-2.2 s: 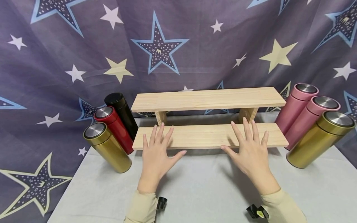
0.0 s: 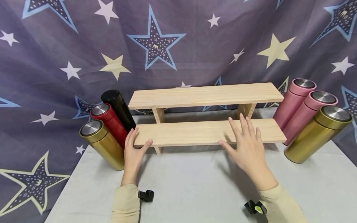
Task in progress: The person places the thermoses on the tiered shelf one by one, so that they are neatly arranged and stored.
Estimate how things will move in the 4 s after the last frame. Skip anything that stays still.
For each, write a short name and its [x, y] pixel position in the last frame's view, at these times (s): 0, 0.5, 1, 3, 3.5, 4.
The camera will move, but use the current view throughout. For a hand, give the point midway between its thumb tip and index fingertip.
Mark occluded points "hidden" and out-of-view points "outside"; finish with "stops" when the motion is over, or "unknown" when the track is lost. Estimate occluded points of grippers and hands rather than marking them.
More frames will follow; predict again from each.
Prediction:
right hand: [220, 129] [224, 126] [233, 123] [329, 142] [321, 138] [312, 134]

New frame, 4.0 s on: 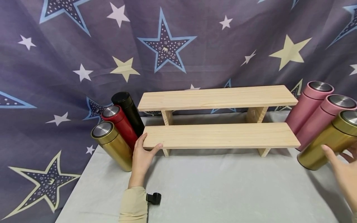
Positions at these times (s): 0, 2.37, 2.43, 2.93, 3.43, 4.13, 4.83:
gold thermos: [332, 141] [334, 131] [333, 130] [328, 116] [321, 105] [311, 90] [294, 72]
right hand: [329, 139] [338, 119] [338, 119] [327, 111] unknown

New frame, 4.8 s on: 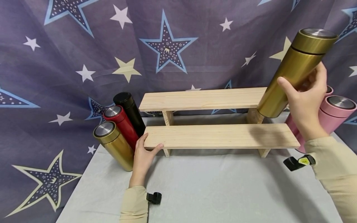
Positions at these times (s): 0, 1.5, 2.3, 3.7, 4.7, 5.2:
gold thermos: [293, 74] [264, 63] [260, 62] stops
right hand: [289, 68] [260, 55] [256, 55] [276, 84] [294, 120] [311, 131]

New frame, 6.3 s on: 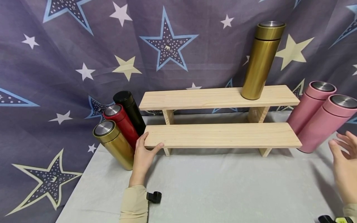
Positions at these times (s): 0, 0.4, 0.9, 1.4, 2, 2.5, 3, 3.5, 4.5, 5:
pink thermos: [326, 124] [326, 124] [325, 123] [325, 123] [324, 123] [327, 123] [330, 123] [330, 120] [324, 112] [316, 109]
right hand: [336, 136] [329, 131] [322, 125] [319, 121] [318, 121] [322, 121] [323, 124] [328, 118] [321, 111] [316, 109]

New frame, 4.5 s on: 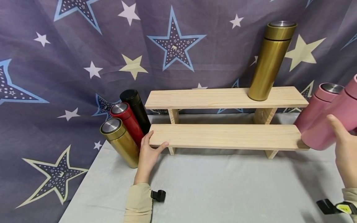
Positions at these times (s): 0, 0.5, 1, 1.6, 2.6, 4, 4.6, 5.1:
pink thermos: [337, 115] [329, 112] [319, 110] [306, 107] [280, 104] [244, 102] [242, 94] [236, 80]

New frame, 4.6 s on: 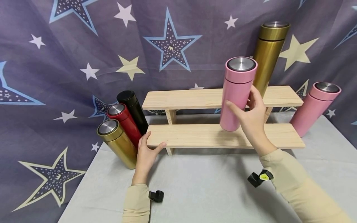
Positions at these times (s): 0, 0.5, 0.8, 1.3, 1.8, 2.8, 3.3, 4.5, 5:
pink thermos: [237, 94] [232, 80] [228, 77] [225, 68] [221, 64] stops
right hand: [231, 91] [227, 79] [223, 75] [219, 67] [216, 62] [215, 60] [214, 60] [219, 63] [232, 76]

